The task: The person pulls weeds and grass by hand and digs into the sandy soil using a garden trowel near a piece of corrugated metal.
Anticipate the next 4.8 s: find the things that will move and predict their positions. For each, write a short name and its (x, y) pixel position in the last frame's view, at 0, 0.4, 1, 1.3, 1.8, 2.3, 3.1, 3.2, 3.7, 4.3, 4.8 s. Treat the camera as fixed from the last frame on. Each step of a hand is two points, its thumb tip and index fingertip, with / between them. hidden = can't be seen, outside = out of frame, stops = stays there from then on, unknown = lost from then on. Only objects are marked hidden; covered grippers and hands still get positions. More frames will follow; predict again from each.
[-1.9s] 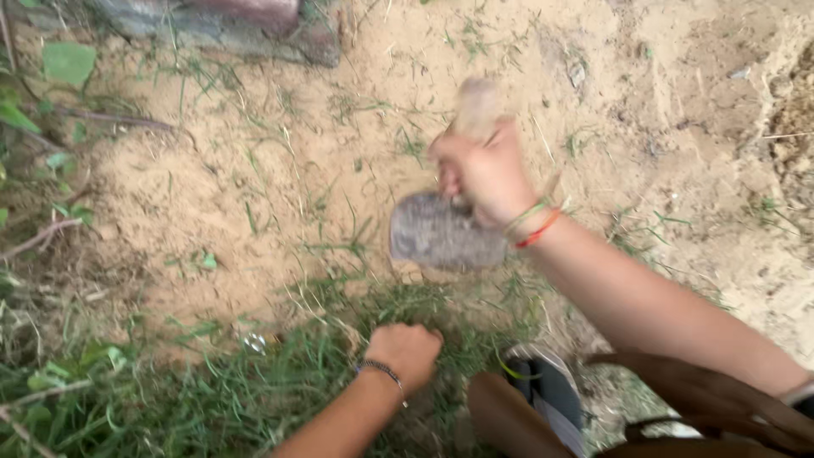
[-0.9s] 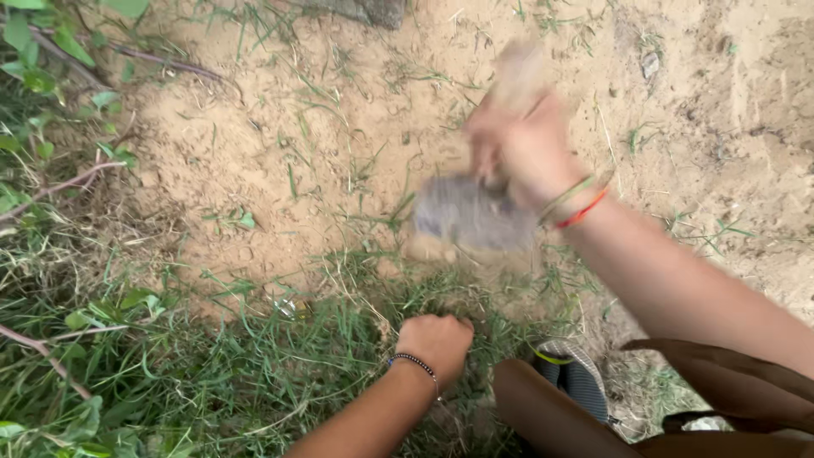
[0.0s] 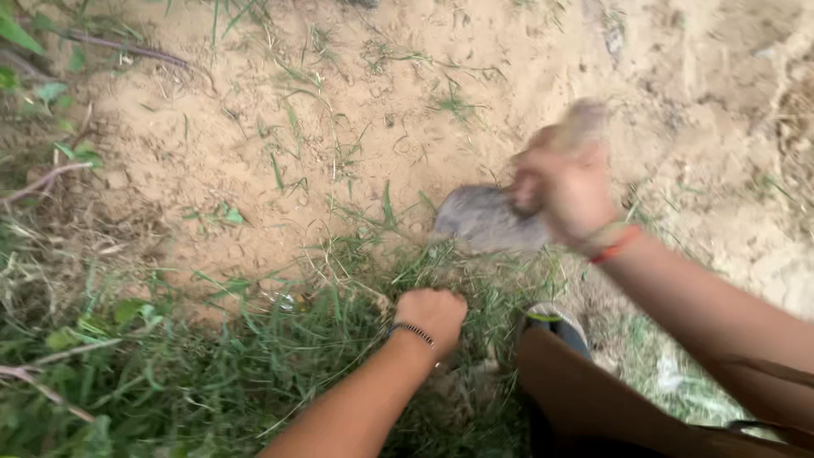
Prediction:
wooden-handled garden trowel: (519, 204) outside outside outside (554, 288) (544, 287) (549, 259) (559, 262) (578, 208) (511, 214) (490, 252)
left hand: (447, 325)/(449, 323) (453, 307)/(450, 296) (452, 328)/(447, 321) (437, 319)/(436, 311) (462, 321)/(459, 315) (454, 328)/(453, 322) (456, 327)/(453, 318) (460, 331)/(455, 323) (449, 317)/(422, 305) (455, 306)/(456, 325) (453, 309)/(433, 314)
right hand: (523, 158)/(537, 165) outside outside outside (552, 300)/(575, 307) (538, 308)/(564, 302) (550, 261)/(570, 247) (565, 261)/(579, 249) (626, 152)/(634, 174) (536, 134)/(540, 153) (508, 159)/(518, 165)

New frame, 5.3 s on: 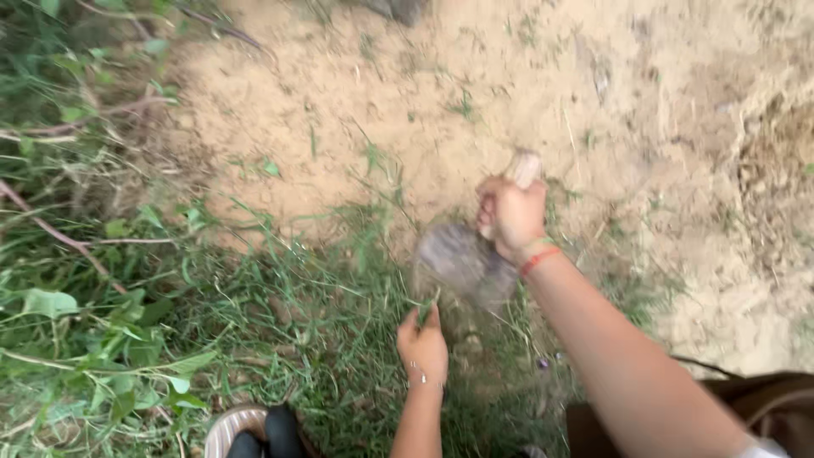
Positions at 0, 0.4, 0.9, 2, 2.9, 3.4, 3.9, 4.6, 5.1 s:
wooden-handled garden trowel: (481, 242) (502, 160) (509, 201) (433, 91) (407, 155) (420, 178) (473, 162) (466, 210) (360, 171)
clump of green grass: hidden hidden hidden hidden hidden hidden hidden (336, 274) (345, 291)
left hand: (431, 303)/(427, 307) (370, 299)/(357, 289) (407, 275)/(362, 211) (382, 271)/(370, 278) (437, 332)/(419, 336) (435, 345)/(418, 351) (396, 351)/(376, 353) (362, 291)/(316, 259) (356, 314)/(339, 322)
right hand: (478, 182)/(487, 187) (534, 81)/(548, 93) (532, 136)/(549, 147) (449, 2)/(452, 38) (396, 80)/(405, 82) (424, 100)/(435, 101) (482, 86)/(485, 94) (474, 144)/(489, 142) (342, 99)/(358, 91)

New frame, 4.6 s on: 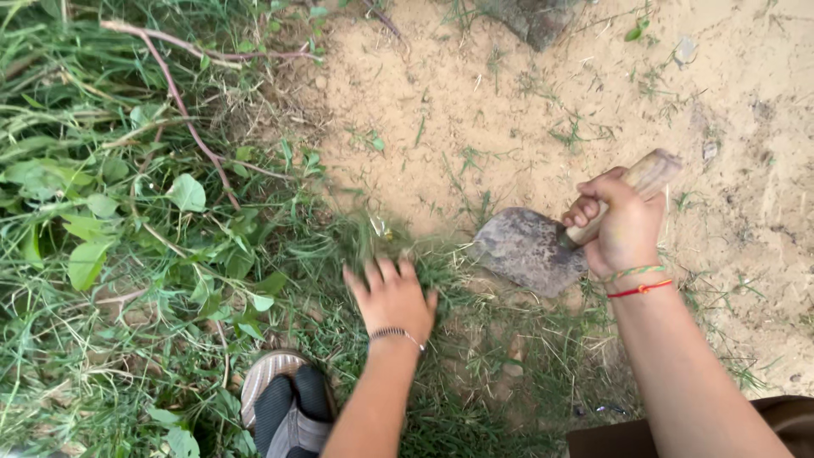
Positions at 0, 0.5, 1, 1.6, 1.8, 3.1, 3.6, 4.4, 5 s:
wooden-handled garden trowel: (563, 240) (493, 179) (459, 189) (473, 204) (460, 270) (473, 259) (441, 282) (500, 257) (715, 237)
clump of green grass: (413, 270) (414, 288) (416, 314) (440, 351) (448, 359) (473, 354) (463, 376) (492, 359) (358, 297)
left hand: (433, 292)/(398, 252) (419, 313)/(401, 315) (427, 339)/(407, 339) (467, 390)/(446, 375) (465, 397)/(446, 386) (470, 386)/(471, 387) (480, 422)/(477, 430) (443, 397)/(434, 385) (366, 304)/(351, 286)
right hand: (589, 183)/(605, 184) (500, 115)/(517, 111) (445, 121)/(445, 126) (470, 149)/(478, 153) (445, 222)/(456, 206) (488, 187)/(498, 174) (448, 208)/(452, 210) (476, 217)/(486, 215) (709, 176)/(734, 183)

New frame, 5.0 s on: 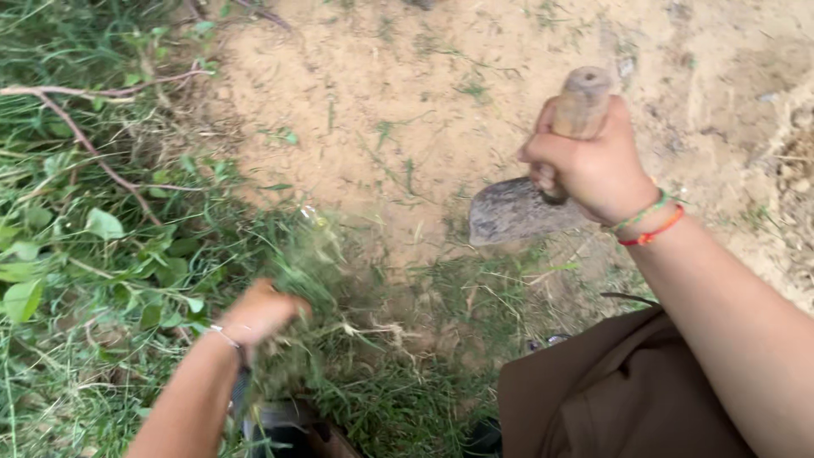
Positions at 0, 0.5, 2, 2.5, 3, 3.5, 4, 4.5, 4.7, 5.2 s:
wooden-handled garden trowel: (544, 195) (492, 202) (475, 188) (457, 173) (273, 148) (268, 152) (249, 148) (217, 133) (251, 137) (406, 143)
clump of green grass: (303, 299) (242, 204) hidden hidden hidden hidden hidden hidden hidden hidden
left hand: (306, 303)/(300, 291) (236, 232)/(213, 236) (304, 216)/(293, 147) (237, 232)/(240, 234) (241, 255)/(243, 258) (245, 263)/(245, 270) (243, 269)/(240, 275) (243, 282)/(235, 286) (226, 293)/(219, 293) (336, 234)/(338, 163)
right hand: (529, 144)/(546, 147) (477, 178)/(495, 182) (464, 180)/(473, 182) (454, 143)/(460, 142) (273, 85)/(276, 90) (271, 94)/(273, 95) (259, 75)/(267, 78) (222, 71)/(234, 64) (237, 91)/(244, 97) (426, 89)/(433, 90)

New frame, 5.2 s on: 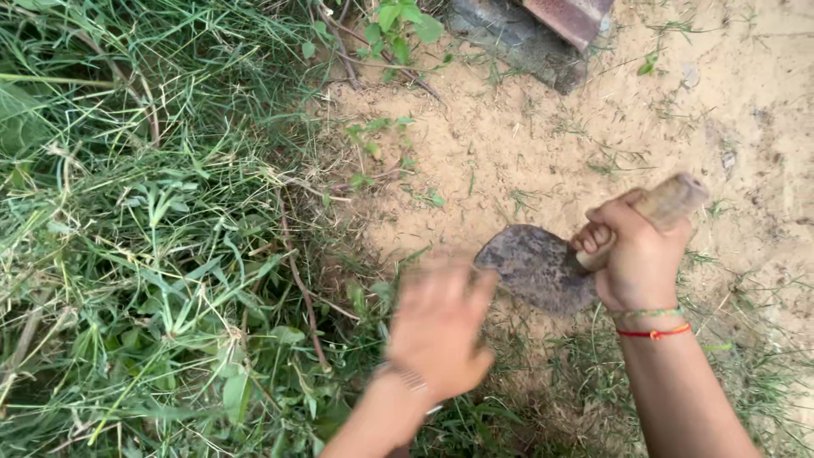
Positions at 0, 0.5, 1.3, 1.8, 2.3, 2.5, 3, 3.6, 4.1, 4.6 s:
wooden-handled garden trowel: (575, 262) (587, 277) (550, 186) (467, 191) (434, 275) (429, 208) (444, 269) (443, 237) (423, 270) (400, 291)
bunch of leafy weeds and grass: hidden (339, 310) (316, 339) (341, 351) (343, 361) (326, 376) (323, 376) (323, 378) (318, 386) (330, 401)
left hand: (477, 351)/(478, 271) (392, 411)/(383, 322) (340, 380)/(345, 381) (371, 380)/(373, 384) (373, 384)/(374, 387) (354, 391)/(354, 394) (360, 394)/(356, 400) (363, 398)/(353, 400) (364, 408)/(352, 407) (377, 421)/(370, 403)
right hand: (601, 207)/(617, 211) (615, 233)/(631, 234) (677, 128)/(640, 174) (509, 150)/(509, 163) (423, 213)/(430, 211) (476, 142)/(478, 161) (437, 199)/(443, 218) (459, 161)/(466, 175) (408, 207)/(422, 224) (375, 235)/(383, 225)

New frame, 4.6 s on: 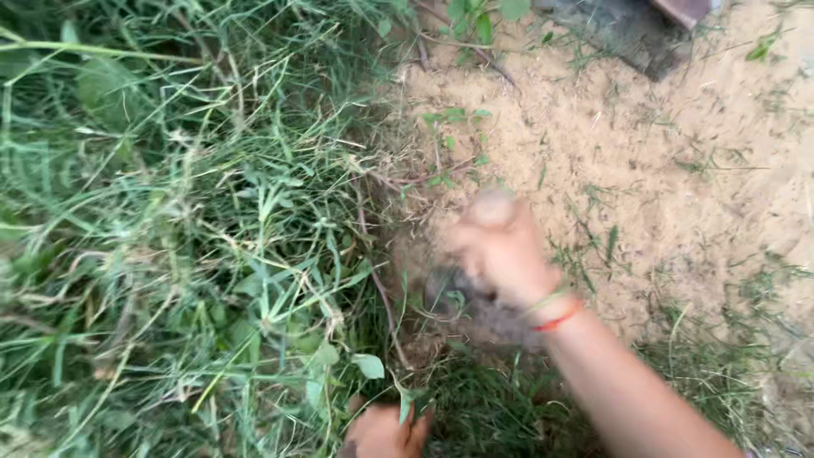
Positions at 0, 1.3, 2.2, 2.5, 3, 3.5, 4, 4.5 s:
wooden-handled garden trowel: (481, 286) (468, 353) (496, 301) (522, 250) (549, 236) (545, 236) (555, 235) (552, 217)
bunch of leafy weeds and grass: (382, 382) (359, 342) (289, 273) (216, 82) outside outside outside outside
left hand: (426, 410)/(418, 390) (376, 342)/(383, 360) (344, 258)/(355, 232) outside/(155, 24) outside (65, 135)/outside (331, 235)/(394, 190) (209, 180)/(225, 143)
right hand: (462, 227)/(473, 219) (436, 291)/(442, 277) (496, 225)/(510, 232) (543, 183)/(558, 190) (574, 166)/(583, 167) (572, 170)/(576, 176) (574, 180)/(580, 189) (599, 179)/(607, 170)

